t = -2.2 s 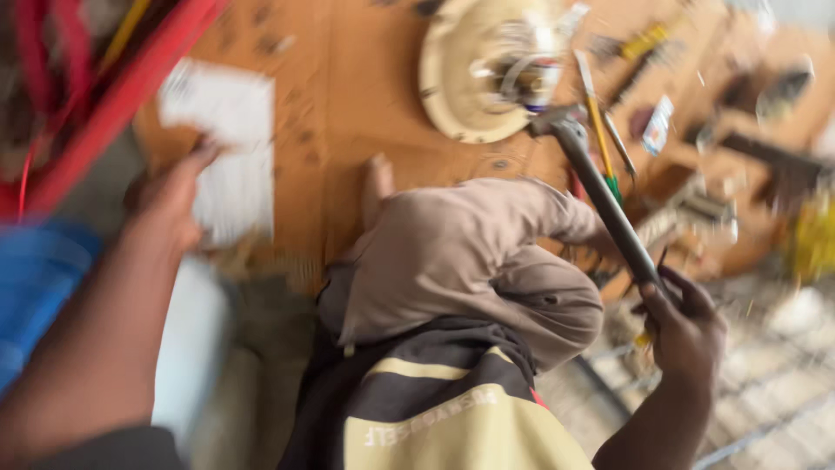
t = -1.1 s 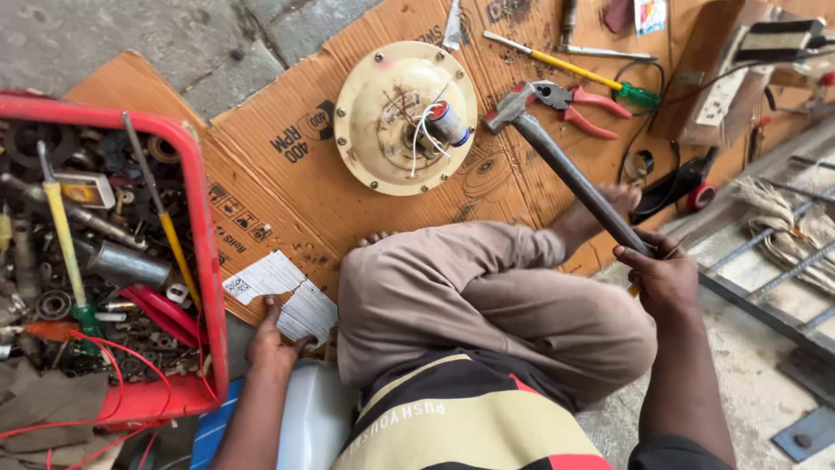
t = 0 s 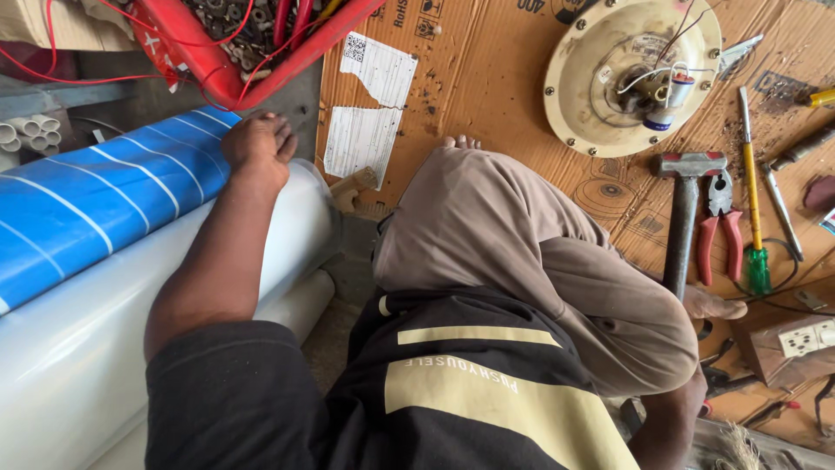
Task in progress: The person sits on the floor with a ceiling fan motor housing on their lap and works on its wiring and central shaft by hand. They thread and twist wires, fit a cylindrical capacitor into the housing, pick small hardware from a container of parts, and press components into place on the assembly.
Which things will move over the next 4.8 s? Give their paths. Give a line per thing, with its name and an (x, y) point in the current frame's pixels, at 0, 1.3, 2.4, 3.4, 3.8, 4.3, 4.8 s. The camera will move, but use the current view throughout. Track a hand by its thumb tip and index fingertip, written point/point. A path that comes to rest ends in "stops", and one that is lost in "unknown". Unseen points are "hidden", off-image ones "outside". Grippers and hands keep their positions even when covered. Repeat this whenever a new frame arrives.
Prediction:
small yellow screwdriver: hidden (745, 208) (771, 172) hidden hidden (664, 180) (725, 160)
round metal tin of small parts: outside outside outside outside outside (729, 124) (762, 105)
cream fan motor housing: (633, 76) (609, 72) (606, 84) (578, 89) (603, 82) (632, 67) (594, 76)
silver and blue capacitor: (668, 102) (645, 103) (632, 112) (604, 112) (633, 106) (673, 90) (630, 97)
round cream plastic part: hidden outside outside outside outside (751, 114) (778, 97)
left hand: (274, 106)/(270, 99) (519, 15)/(513, 55) (504, 117)/(476, 143) (454, 100)/(458, 131) (486, 98)/(484, 123) (511, 56)/(514, 74) (507, 42)/(516, 55)
right hand: (654, 341)/(670, 338) (721, 182)/(717, 178) (713, 179)/(761, 161) outside outside (655, 179)/(680, 164) (723, 170)/(729, 165)

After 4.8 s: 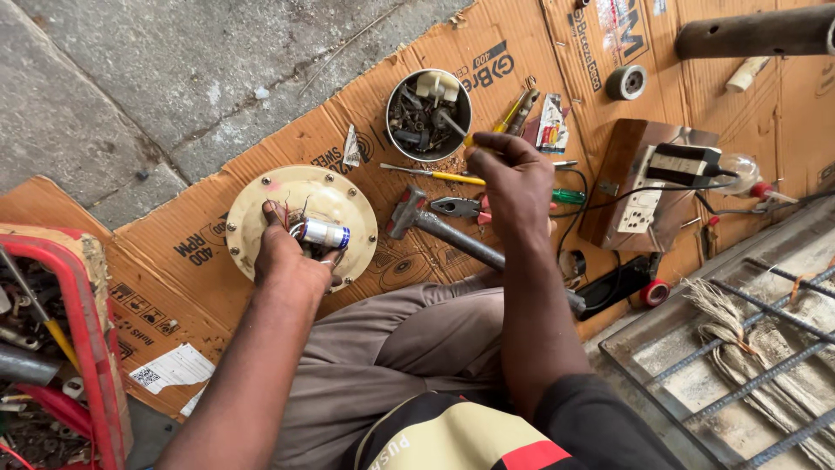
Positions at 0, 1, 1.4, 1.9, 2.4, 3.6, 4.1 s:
small yellow screwdriver: (467, 138) (498, 146) (500, 133) (476, 131) (472, 158) (476, 126) (444, 134)
round cream plastic part: (438, 86) (438, 86) (438, 86) (412, 149) (405, 162) (380, 187) (380, 187)
right hand: (471, 149)/(476, 135) (494, 154)/(499, 145) (499, 147)/(506, 136) (483, 141)/(491, 131) (482, 164)/(481, 153) (482, 133)/(487, 121) (456, 144)/(456, 130)

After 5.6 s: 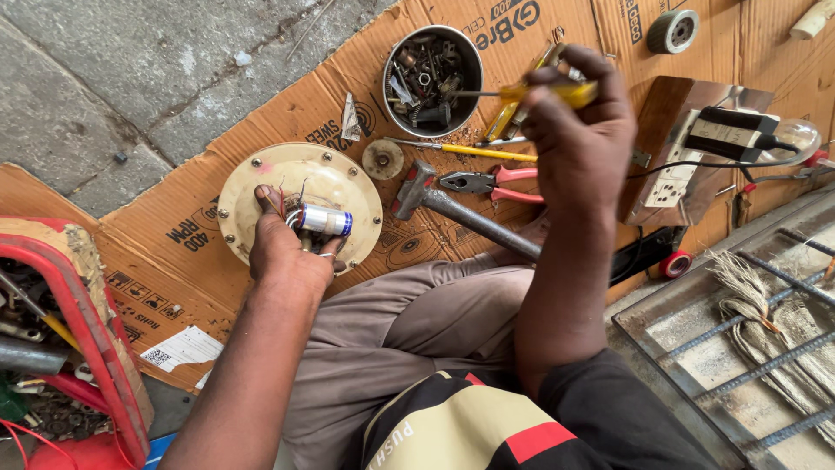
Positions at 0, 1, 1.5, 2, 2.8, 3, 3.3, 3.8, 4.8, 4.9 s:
small yellow screwdriver: (524, 94) (447, 114) (474, 96) (479, 144) (447, 85) (486, 123) (527, 78) (580, 60) (533, 92) (519, 80)
left hand: (255, 189)/(285, 187) (262, 188)/(292, 189) (260, 191)/(290, 186) (260, 190)/(290, 184) (265, 187)/(292, 206) (265, 183)/(293, 204) (265, 184)/(295, 201) (267, 184)/(294, 205) (259, 185)/(292, 193) (260, 186)/(291, 198)
right hand: (541, 95)/(558, 60) (473, 114)/(439, 102) (471, 109)/(454, 83) (499, 152)/(469, 131) (458, 93)/(444, 81) (484, 126)/(473, 121) (505, 90)/(504, 77) (562, 75)/(582, 37) (558, 91)/(570, 81) (530, 87)/(543, 72)

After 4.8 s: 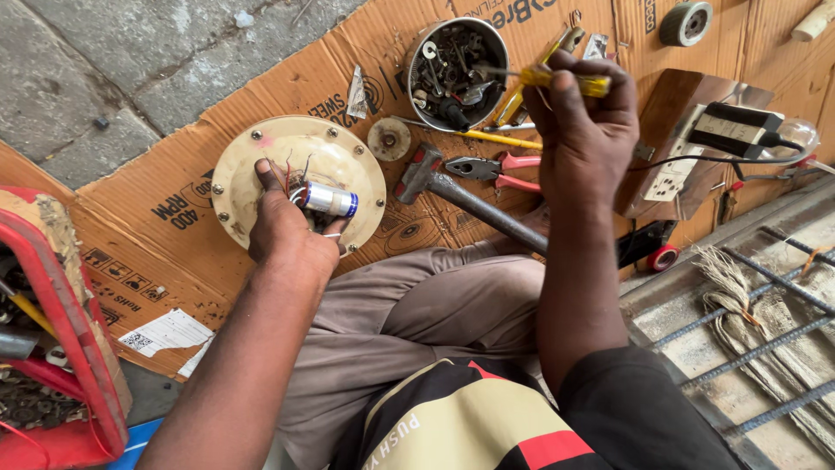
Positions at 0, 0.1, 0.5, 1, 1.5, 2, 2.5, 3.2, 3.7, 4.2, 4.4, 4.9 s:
small yellow screwdriver: (541, 78) (529, 65) (488, 69) (492, 57) (495, 59) (480, 62) (501, 57) (490, 51) (471, 58) (480, 53) (495, 64) (430, 172)
right hand: (568, 79)/(579, 69) (540, 73)/(554, 58) (505, 72)/(518, 53) (503, 64)/(518, 42) (507, 66)/(523, 44) (483, 70)/(493, 41) (506, 65)/(523, 33) (501, 57)/(514, 33) (481, 63)/(490, 41) (488, 61)/(499, 37) (522, 50)/(531, 29) (447, 172)/(437, 162)

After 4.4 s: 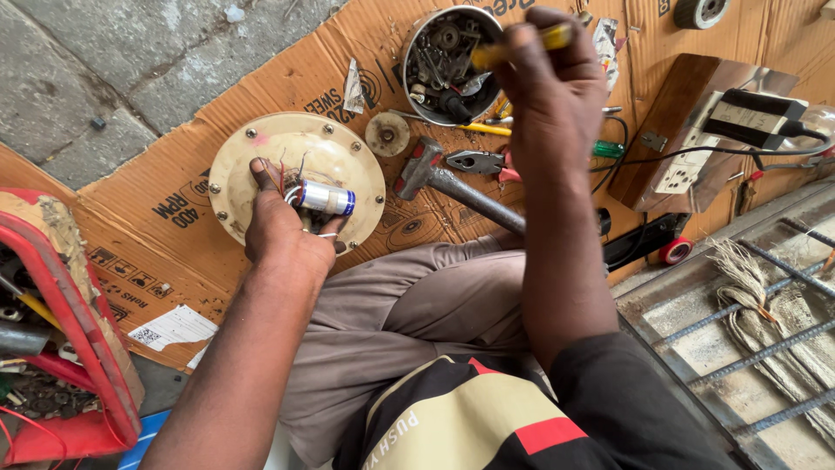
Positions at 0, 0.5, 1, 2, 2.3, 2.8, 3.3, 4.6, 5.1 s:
small yellow screwdriver: (496, 54) (430, 167) (386, 245) stops
silver and blue capacitor: (327, 197) (336, 193) (347, 195) (356, 174) (340, 150) (333, 132) (348, 112) (387, 130) (380, 133)
left hand: (247, 162)/(280, 161) (256, 158)/(287, 169) (269, 157)/(298, 180) (276, 137)/(312, 157) (248, 119)/(286, 114) (324, 146)/(307, 144) (342, 144)/(339, 130) (374, 166)/(367, 155) (370, 163)/(361, 152)
right hand: (526, 37)/(536, 14) (451, 165)/(440, 155) (452, 44)/(446, 30) (553, 39)/(561, 29) (440, 138)/(437, 132) (388, 154)/(379, 141) (406, 155)/(397, 140) (399, 163)/(394, 107) (412, 158)/(407, 121)

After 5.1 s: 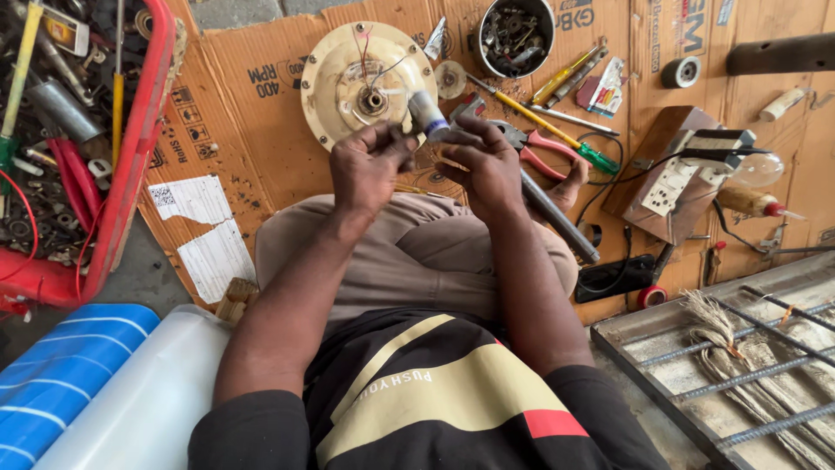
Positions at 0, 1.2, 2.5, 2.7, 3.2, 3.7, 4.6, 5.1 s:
small yellow screwdriver: (410, 189) (507, 113) (414, 144) (415, 139) (414, 148) (408, 147) (409, 135) (405, 136)
silver and blue capacitor: (427, 115) (393, 91) (383, 90) (381, 88) (377, 89) (372, 90) stops
left hand: (411, 137)/(406, 127) (386, 114)/(370, 103) (378, 112)/(364, 101) (379, 108)/(363, 99) (374, 114)/(359, 89) (369, 120)/(354, 100) (369, 120)/(354, 108) (368, 118)/(353, 102)
right hand: (446, 143)/(449, 118) (527, 134)/(532, 133) (418, 138)/(409, 135) (417, 131)/(408, 129) (405, 127)/(398, 140) (403, 129)/(394, 143) (397, 130)/(395, 123) (398, 131)/(396, 130)

